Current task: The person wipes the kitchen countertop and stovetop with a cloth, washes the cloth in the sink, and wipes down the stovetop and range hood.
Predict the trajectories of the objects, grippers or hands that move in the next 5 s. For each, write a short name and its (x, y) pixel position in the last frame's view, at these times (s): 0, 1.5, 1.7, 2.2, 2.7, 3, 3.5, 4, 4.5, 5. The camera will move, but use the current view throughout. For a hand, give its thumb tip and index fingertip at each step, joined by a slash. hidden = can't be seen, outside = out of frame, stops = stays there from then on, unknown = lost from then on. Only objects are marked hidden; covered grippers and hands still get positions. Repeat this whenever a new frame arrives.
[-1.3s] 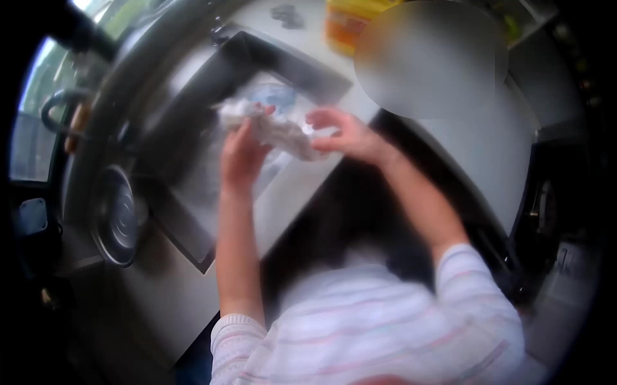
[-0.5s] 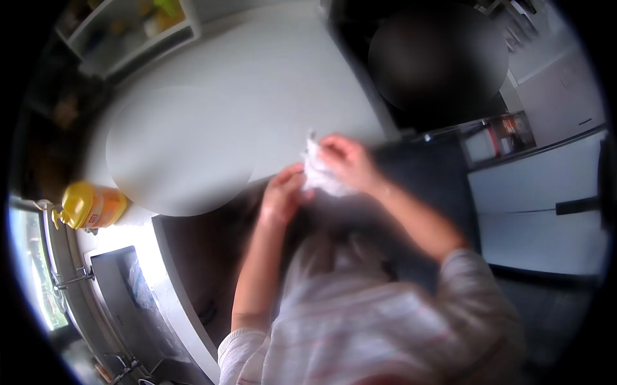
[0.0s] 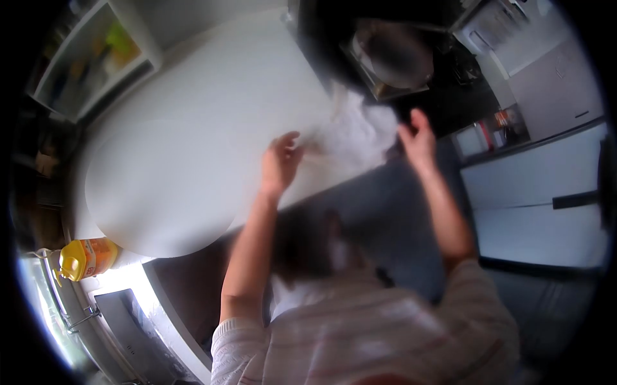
white cleaning cloth: (359, 130) (432, 112) (446, 111) (466, 105) (490, 100) (448, 77) (443, 94) (386, 120) (487, 111) (477, 67)
left hand: (298, 149)/(296, 136) (242, 186)/(231, 172) (241, 187)/(232, 173) (232, 208)/(220, 202) (324, 163)/(307, 167) (332, 160)/(311, 163) (342, 153)/(329, 157) (348, 145)/(328, 148) (328, 162)/(315, 161) (327, 162)/(307, 168)
right hand: (401, 126)/(414, 112) (421, 109)/(426, 96) (434, 98)/(446, 96) (461, 105)/(461, 93) (484, 95)/(488, 88) (443, 85)/(438, 66) (430, 94)/(427, 77) (375, 138)/(361, 117) (484, 113)/(484, 101) (470, 62)/(468, 54)

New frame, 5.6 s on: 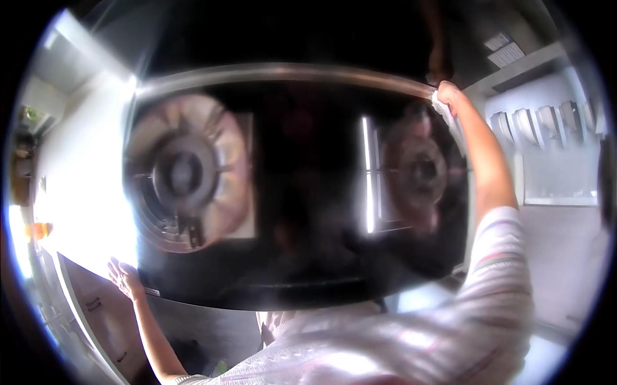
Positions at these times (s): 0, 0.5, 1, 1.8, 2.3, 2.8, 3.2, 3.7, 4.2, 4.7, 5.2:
white cleaning cloth: (443, 111) (243, 74) (149, 95) (121, 256) (128, 138) (126, 120) (126, 150) (238, 278) (321, 179) (302, 122) (342, 237)
left hand: (121, 263)/(111, 257) (120, 264)/(112, 254) (123, 268)/(114, 256) (112, 266)/(101, 255) (142, 142)/(145, 123) (140, 124)/(143, 108) (142, 158)/(143, 138) (260, 291)/(268, 274) (334, 204)/(343, 185) (324, 132)/(325, 109) (360, 239)/(368, 224)
right hand: (439, 99)/(438, 99) (236, 76)/(245, 74) (136, 121)/(138, 118) (143, 283)/(141, 264) (272, 291)/(270, 267) (272, 288)/(272, 265) (268, 288)/(267, 264) (315, 304)/(318, 293) (451, 248)/(464, 239) stops

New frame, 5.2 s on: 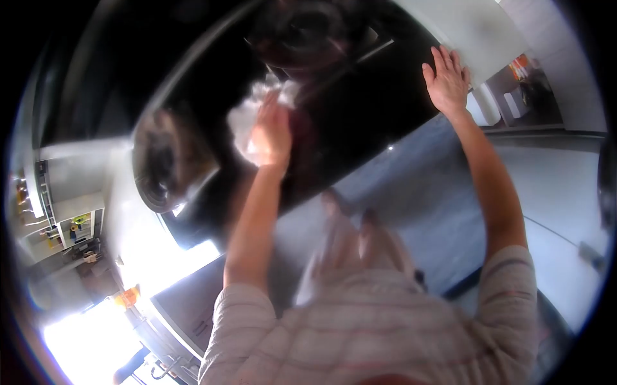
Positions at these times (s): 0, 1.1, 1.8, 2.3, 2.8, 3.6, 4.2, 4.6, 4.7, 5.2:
white cleaning cloth: (260, 117) (235, 207) (202, 239) (193, 260) (193, 256) (242, 222) (434, 122) (437, 48) (419, 7) outside
left hand: (281, 109)/(279, 94) (286, 207)/(247, 188) (217, 253)/(210, 237) (195, 263)/(188, 253) (197, 262)/(189, 252) (260, 241)/(254, 221) (424, 114)/(423, 102) (199, 205)/(198, 195) (167, 228)/(165, 221) (152, 218)/(149, 219)
right hand: (426, 65)/(437, 49) (427, 63)/(436, 45) (427, 62)/(436, 44) (302, 190)/(306, 188) (301, 191)/(310, 191) (355, 161)/(362, 164) (447, 118)/(428, 111) (445, 13)/(437, 19) outside outside

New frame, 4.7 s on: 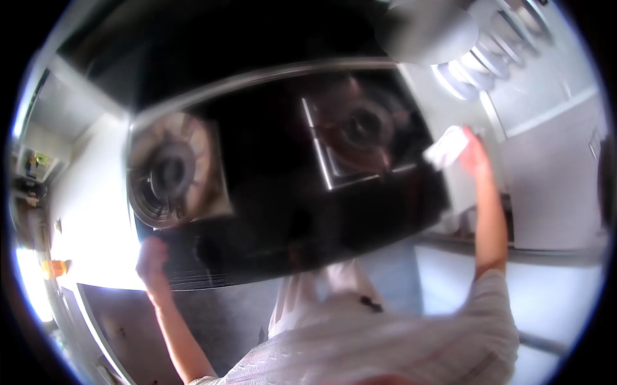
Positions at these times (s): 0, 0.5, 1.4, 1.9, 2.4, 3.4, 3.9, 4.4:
white cleaning cloth: (447, 147) (350, 51) (246, 40) (154, 52) (108, 64) (85, 98) (61, 99) (146, 110)
left hand: (156, 248)/(154, 238) (120, 213)/(114, 211) (120, 206)/(111, 202) stops
right hand: (463, 126)/(456, 126) (337, 46)/(340, 50) (248, 19)/(249, 25) (154, 26)/(155, 30) (112, 35)/(115, 45) (80, 89)/(83, 93) (57, 90)/(61, 93) (142, 103)/(152, 94)

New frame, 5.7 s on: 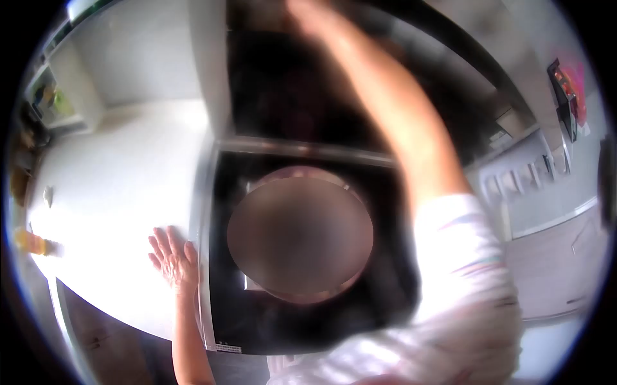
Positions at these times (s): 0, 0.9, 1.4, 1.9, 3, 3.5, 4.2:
white cleaning cloth: hidden (467, 92) (490, 175) (395, 279) (520, 146) (404, 44) (462, 81)
right hand: (301, 25)/(302, 28) (457, 100)/(457, 97) (510, 171)/(503, 162) (408, 277)/(399, 260) (533, 137)/(524, 133) (408, 29)/(395, 30) (467, 69)/(460, 67)

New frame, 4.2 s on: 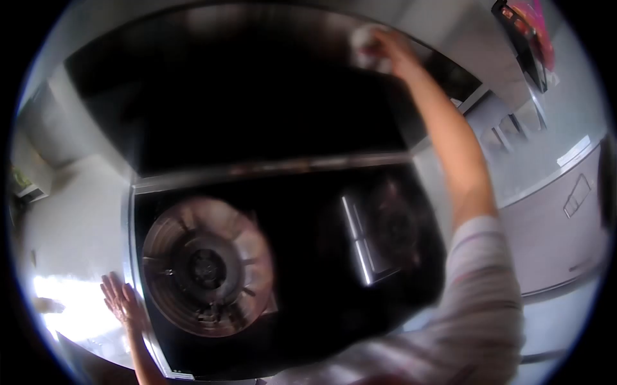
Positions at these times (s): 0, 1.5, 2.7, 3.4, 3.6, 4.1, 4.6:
white cleaning cloth: (369, 48) (299, 30) (289, 14) (118, 44) (90, 67) (130, 58) (70, 243)
right hand: (371, 30)/(365, 32) (313, 17)/(310, 20) outside (98, 25)/(130, 19) (81, 43)/(88, 34) (124, 55)/(134, 53) (68, 235)/(66, 241)

